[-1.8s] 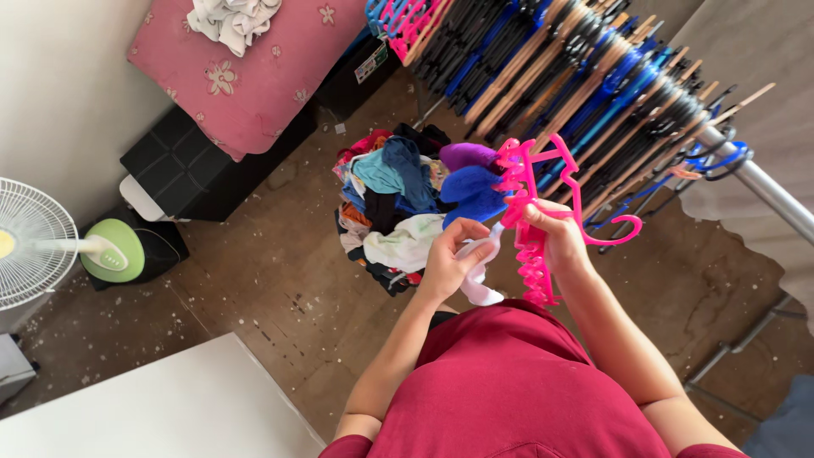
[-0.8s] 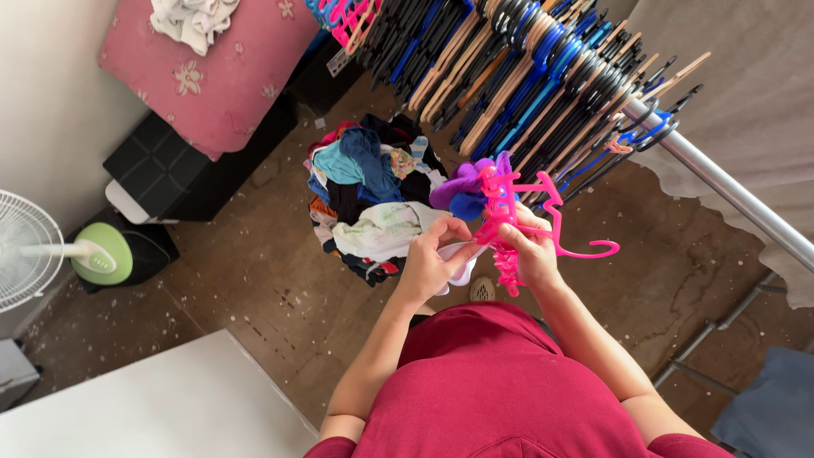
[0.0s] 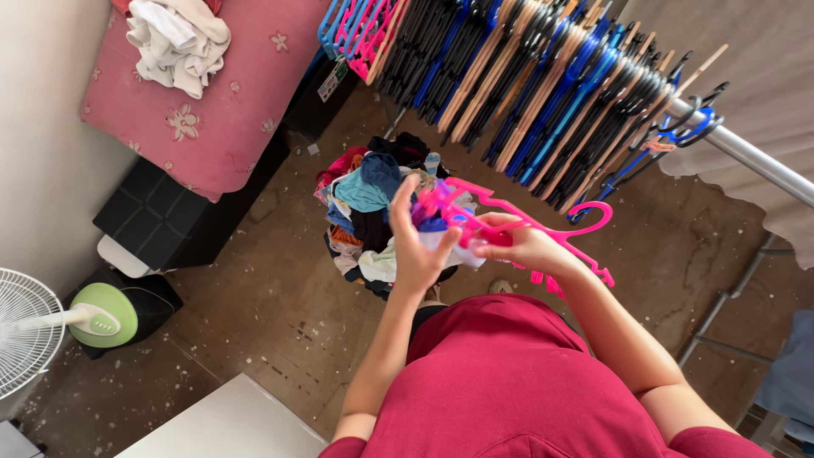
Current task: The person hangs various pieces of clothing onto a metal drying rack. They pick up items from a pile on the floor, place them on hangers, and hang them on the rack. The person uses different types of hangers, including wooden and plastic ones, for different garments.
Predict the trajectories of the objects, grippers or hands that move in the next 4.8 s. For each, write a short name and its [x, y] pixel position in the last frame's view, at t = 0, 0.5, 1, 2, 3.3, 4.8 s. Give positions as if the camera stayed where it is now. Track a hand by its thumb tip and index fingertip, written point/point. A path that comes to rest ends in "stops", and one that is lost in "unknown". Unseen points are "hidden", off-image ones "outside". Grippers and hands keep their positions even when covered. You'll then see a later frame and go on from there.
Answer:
pink plastic clip hanger: [515, 232] [516, 269] [537, 282] [552, 242] [537, 223] [535, 284]
small white sock: [453, 247] [447, 283] [479, 251] [491, 239] [484, 202] [477, 252]
dark teal-blue garment: [380, 173] [380, 173] [396, 180] [382, 196] [444, 231] [463, 257]
light turquoise garment: [357, 193] [357, 193] [357, 193] [357, 193] [357, 193] [375, 190]
left hand: [458, 223]/[419, 198] [450, 240]/[443, 235] [414, 204]/[399, 200] [358, 211]/[368, 212] [449, 233]/[445, 234] [389, 206]/[384, 208]
right hand: [478, 252]/[479, 221] [472, 275]/[484, 280] [513, 265]/[516, 276] [531, 239]/[523, 240] [528, 210]/[520, 206] [511, 289]/[509, 280]

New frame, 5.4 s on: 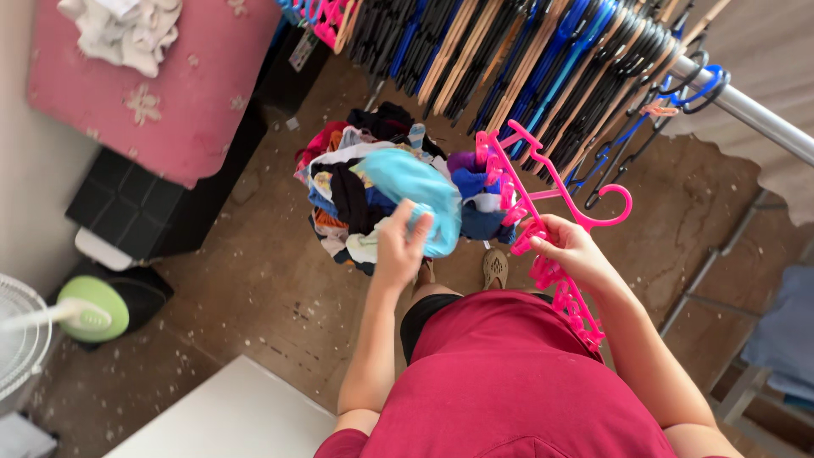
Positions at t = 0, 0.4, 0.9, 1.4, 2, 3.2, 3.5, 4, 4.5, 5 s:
pink plastic clip hanger: [543, 232] [529, 204] [512, 200] [503, 204] [519, 213] [564, 247] [568, 221] [532, 182] [497, 164] [498, 149]
small white sock: [486, 202] [473, 203] [459, 220] [448, 221] [442, 221] [483, 235] [519, 219] [484, 182] [453, 184] [456, 155]
dark teal-blue garment: [483, 223] [496, 226] [474, 236] [462, 241] [449, 245] [490, 254] [516, 242] [482, 211] [463, 206] [459, 180]
light turquoise garment: [417, 193] [456, 295] [533, 306] [496, 278] [456, 252] [489, 248] [499, 230] [486, 210] [473, 219] [474, 209]
black garment: [348, 195] [348, 195] [348, 195] [348, 195] [348, 195] [348, 195] [350, 168] [374, 199] [357, 201] [369, 232]
left hand: [424, 212]/[423, 219] [455, 269]/[452, 277] [497, 260]/[489, 253] [483, 242]/[476, 234] [440, 195]/[427, 187] [381, 170]/[372, 165] [378, 188]/[359, 184] [349, 194]/[349, 178] [318, 187]/[310, 173] [323, 228]/[333, 222]
right hand: [531, 240]/[520, 227] [532, 231]/[524, 219] [516, 227]/[511, 216] [498, 243]/[498, 221] [492, 245]/[471, 221] [548, 266]/[562, 262] [578, 268]/[575, 250] [548, 232]/[546, 216] [515, 210]/[517, 192] [508, 184]/[514, 171]

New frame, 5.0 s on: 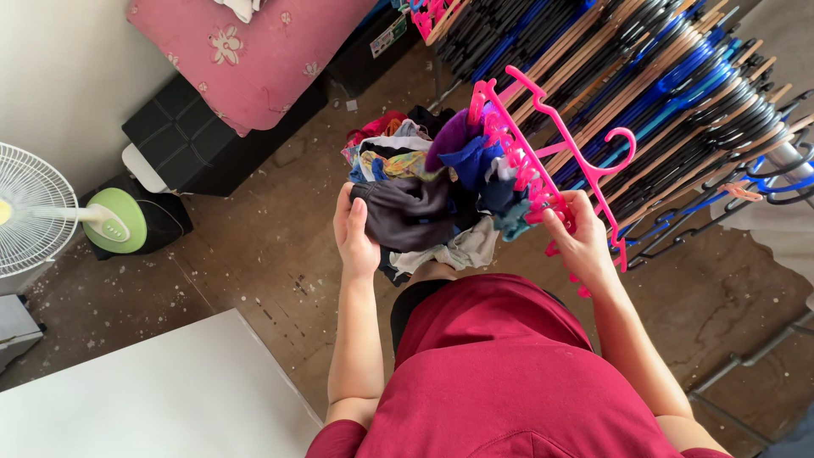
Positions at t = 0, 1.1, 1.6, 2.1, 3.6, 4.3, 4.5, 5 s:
pink plastic clip hanger: [544, 176] [542, 183] [529, 176] [538, 170] [572, 184] [552, 194] [546, 193] [546, 198]
small white sock: [501, 169] [494, 179] [482, 176] [482, 171] [518, 178] [500, 185] [494, 191] [485, 197]
dark teal-blue garment: [496, 195] [492, 201] [483, 199] [481, 194] [514, 201] [499, 206] [496, 213] [486, 216]
light turquoise garment: [513, 221] [511, 220] [497, 220] [494, 212] [522, 220] [508, 224] [506, 230] [500, 231]
black garment: [407, 212] [364, 271] [380, 198] stops
royal blue garment: [439, 182] [439, 182] [439, 182] [400, 186] [393, 187] [420, 237] [427, 257] [440, 243]
white green-stained cloth: [452, 249] [452, 249] [452, 249] [452, 249] [430, 174] [411, 162] stops
left hand: [357, 199]/[368, 196] [340, 230]/[356, 235] [430, 210]/[415, 190] [383, 177]/[381, 174] [393, 171]/[382, 162] [459, 253]/[458, 245] [459, 255]/[449, 245] [454, 260]/[447, 242]
right hand: [545, 212]/[554, 202] [540, 220]/[549, 210] [527, 213]/[537, 205] [533, 209]/[544, 201] [566, 226]/[574, 220] [548, 233]/[557, 223] [545, 234]/[555, 224] [541, 237]/[552, 225]

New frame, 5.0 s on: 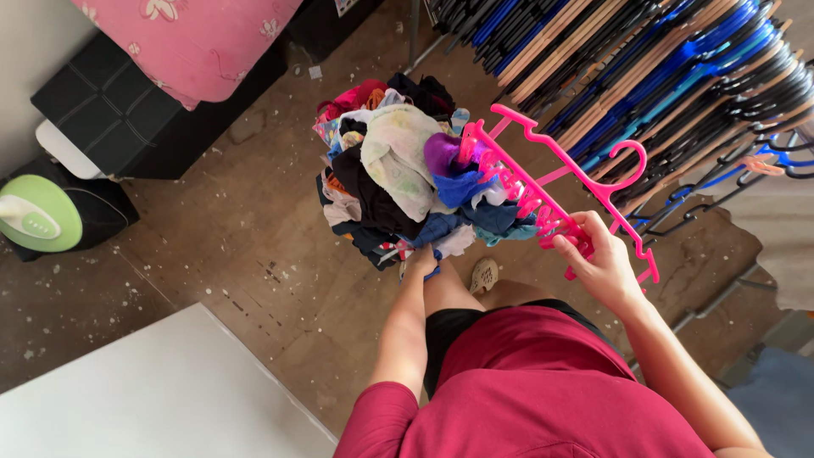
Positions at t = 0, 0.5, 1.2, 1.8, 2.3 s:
pink plastic clip hanger: [560, 197] [572, 190] [589, 197] [608, 179] [576, 218]
small white sock: [491, 196] [511, 176] [531, 190] [549, 198] hidden
dark teal-blue garment: [492, 218] [508, 202] [522, 220] [554, 231] hidden
light turquoise garment: [509, 234] [518, 227] [531, 252] [578, 247] hidden
royal blue garment: [432, 242] [402, 291] hidden outside outside
small pale lilac-white cloth: [455, 239] [439, 219] [450, 186] stops
left hand: [442, 255]/[435, 235] [414, 191]/[406, 177] [463, 221]/[454, 215] [582, 290]/[565, 282] [564, 277]/[559, 262]
right hand: [555, 241]/[565, 227] [560, 225]/[571, 218] [584, 244]/[588, 232] [629, 238]/[622, 239] [602, 269]/[608, 251]

